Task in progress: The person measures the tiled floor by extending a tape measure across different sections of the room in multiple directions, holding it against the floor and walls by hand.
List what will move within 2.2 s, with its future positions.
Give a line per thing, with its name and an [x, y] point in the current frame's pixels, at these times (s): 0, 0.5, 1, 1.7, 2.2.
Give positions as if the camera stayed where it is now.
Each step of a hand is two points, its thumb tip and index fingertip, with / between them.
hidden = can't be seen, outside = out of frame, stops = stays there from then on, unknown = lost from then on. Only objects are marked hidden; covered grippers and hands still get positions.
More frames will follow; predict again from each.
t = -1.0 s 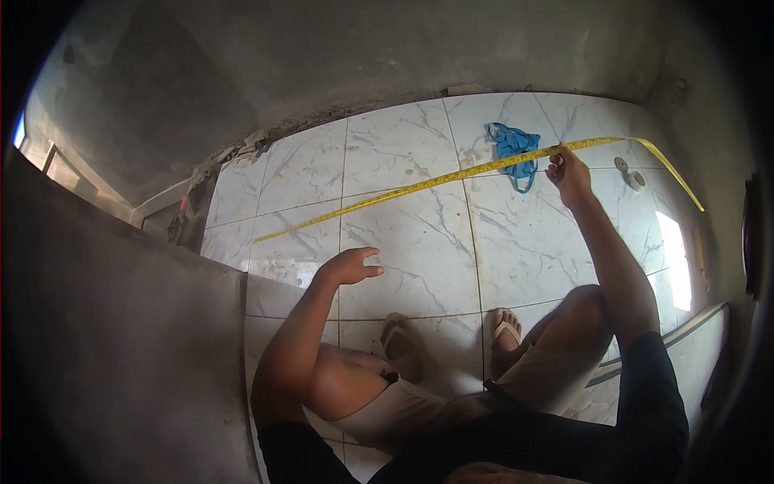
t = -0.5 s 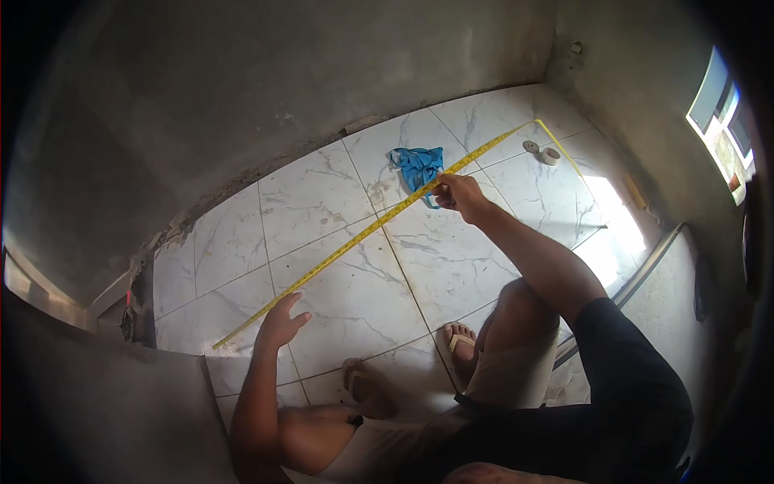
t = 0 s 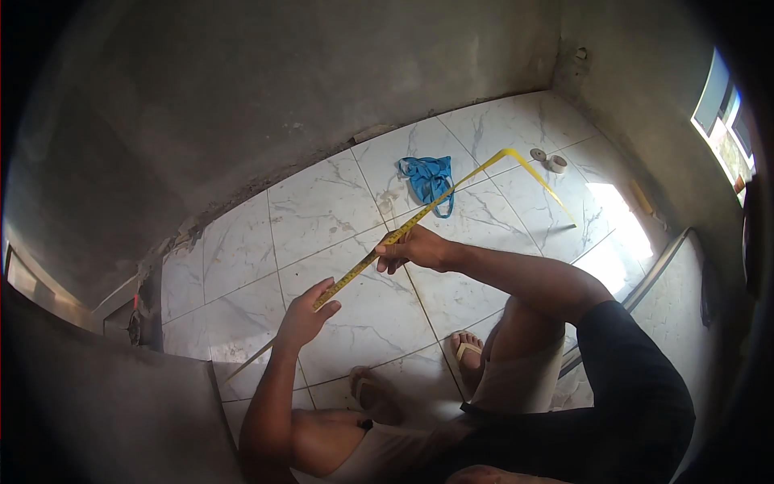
yellow tape measure blade: [381, 247] [361, 216] [383, 273] [382, 284] [351, 278]
left hand: [336, 304]/[330, 281] [319, 301]/[324, 298] [326, 323]/[328, 325] [338, 327]/[346, 328] [336, 303]/[345, 305]
right hand: [378, 247]/[379, 258] [435, 177]/[430, 184] [476, 183]/[488, 172] [470, 178]/[473, 184] [387, 254]/[379, 246]

